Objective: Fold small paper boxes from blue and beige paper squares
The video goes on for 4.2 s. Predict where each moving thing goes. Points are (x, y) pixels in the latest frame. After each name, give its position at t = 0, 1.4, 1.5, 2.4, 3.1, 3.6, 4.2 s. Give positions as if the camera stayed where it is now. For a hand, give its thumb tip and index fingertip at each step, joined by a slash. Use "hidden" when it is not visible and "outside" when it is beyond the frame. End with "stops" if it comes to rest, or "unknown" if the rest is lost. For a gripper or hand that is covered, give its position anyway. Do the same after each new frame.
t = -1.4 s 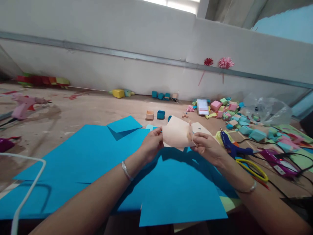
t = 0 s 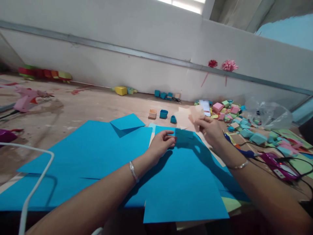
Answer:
folded beige paper strip: (194, 119) (183, 143) (190, 131) hidden hidden hidden hidden
beige paper square: (187, 117) (203, 124) stops
blue paper sheet: (183, 179) (183, 179) (183, 179) (186, 169) (185, 155) (188, 161) (187, 160)
light green paper sheet: (231, 204) (231, 204) (231, 204) (231, 204) (180, 207) (180, 206) (185, 197)
left hand: (177, 139)/(178, 134) (177, 139)/(178, 141) (170, 133)/(173, 134) (171, 146)/(173, 142) (167, 138)/(166, 132) (176, 158)/(174, 138) (175, 153)/(175, 138)
right hand: (193, 120)/(195, 122) (189, 142)/(189, 146) (196, 133)/(195, 134) (186, 138)/(183, 132) (181, 218)/(166, 193) (194, 212)/(183, 203) (200, 209)/(188, 200)

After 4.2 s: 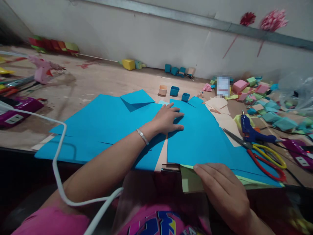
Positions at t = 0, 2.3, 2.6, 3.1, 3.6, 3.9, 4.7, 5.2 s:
blue paper sheet: (197, 136) (191, 104) stops
light green paper sheet: (191, 168) (191, 147) (194, 133) (210, 129) (202, 129) (198, 129) (191, 122) (205, 122)
stack of green and beige sheets: (192, 182) (192, 182) (192, 182) (192, 182) (192, 182) (204, 178) (220, 157) (209, 154)
left hand: (184, 129)/(185, 116) (180, 95)/(183, 107) (182, 116)/(182, 110) (190, 120)/(193, 117) unknown
right hand: (206, 179)/(195, 170) (245, 168)/(236, 166) (233, 142)/(235, 141) (248, 122)/(251, 121) (218, 137)/(225, 121) (217, 187)/(202, 179) (230, 162)/(245, 177) (225, 159)/(224, 156)

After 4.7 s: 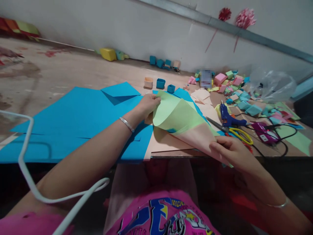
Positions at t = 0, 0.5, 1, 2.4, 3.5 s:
light green paper sheet: (177, 113) (190, 112) (172, 103) (190, 109) (186, 107)
stack of green and beige sheets: (201, 138) (191, 137) (202, 121) (185, 126) (189, 126)
left hand: (162, 101)/(165, 102) (164, 101)/(167, 101) (162, 101)/(165, 102) (170, 105)/(168, 102) (170, 104)/(170, 103)
right hand: (210, 143)/(222, 154) (206, 142)/(205, 140) (190, 147)/(179, 139) (190, 141)/(189, 147) (197, 141)/(194, 141)

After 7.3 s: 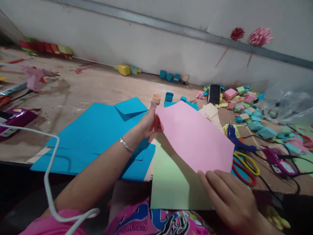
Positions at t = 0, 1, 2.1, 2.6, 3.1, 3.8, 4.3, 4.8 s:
light green paper sheet: (174, 180) (174, 180) (174, 180) (174, 180) (185, 155) (183, 183) stops
pink paper sheet: (196, 138) (194, 160) (186, 157) (188, 156) (186, 155) (184, 153) (180, 150) (180, 152)
left hand: (159, 101)/(169, 115) (169, 136)/(166, 139) (167, 146)/(167, 155) (164, 142)/(164, 148) (170, 190)/(177, 164) (164, 132)/(163, 134) (155, 133)/(156, 133) (154, 134)/(154, 138)
right hand: (214, 193)/(202, 182) (234, 205)/(230, 192) (201, 142)/(198, 142) (197, 139)/(194, 137) unknown

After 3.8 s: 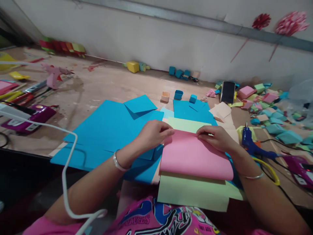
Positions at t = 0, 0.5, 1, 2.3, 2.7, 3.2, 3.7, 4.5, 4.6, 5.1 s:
left hand: (174, 132)/(173, 133) (165, 132)/(166, 132) (164, 133)/(164, 138) (165, 134)/(165, 138) (164, 134)/(165, 136) (178, 137)/(179, 140) (196, 140)/(194, 139) (195, 148)/(205, 142) stops
right hand: (199, 136)/(197, 137) (206, 136)/(205, 134) (206, 135)/(205, 133) (208, 130)/(206, 132) (206, 130)/(206, 132) (207, 129)/(205, 129) (207, 129)/(206, 131) (188, 164)/(191, 161) (184, 170)/(186, 156) (195, 181)/(191, 165)

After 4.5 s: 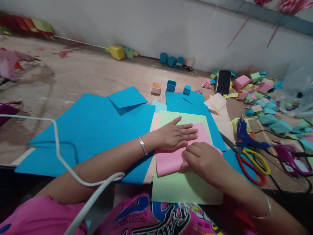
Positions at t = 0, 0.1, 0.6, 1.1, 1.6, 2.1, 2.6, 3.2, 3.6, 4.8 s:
left hand: (189, 144)/(199, 138) (189, 144)/(199, 138) (189, 144)/(200, 137) (190, 145)/(200, 138) (190, 146)/(200, 139) (190, 146)/(200, 140) (189, 146)/(201, 141) (192, 150)/(201, 139) stops
right hand: (182, 162)/(185, 159) (178, 168)/(180, 154) (189, 180)/(185, 163) (184, 188)/(186, 167) (182, 199)/(180, 174) (167, 211)/(162, 170) (176, 206)/(156, 203) (193, 194)/(200, 166) (184, 203)/(191, 162) (167, 215)/(161, 177)

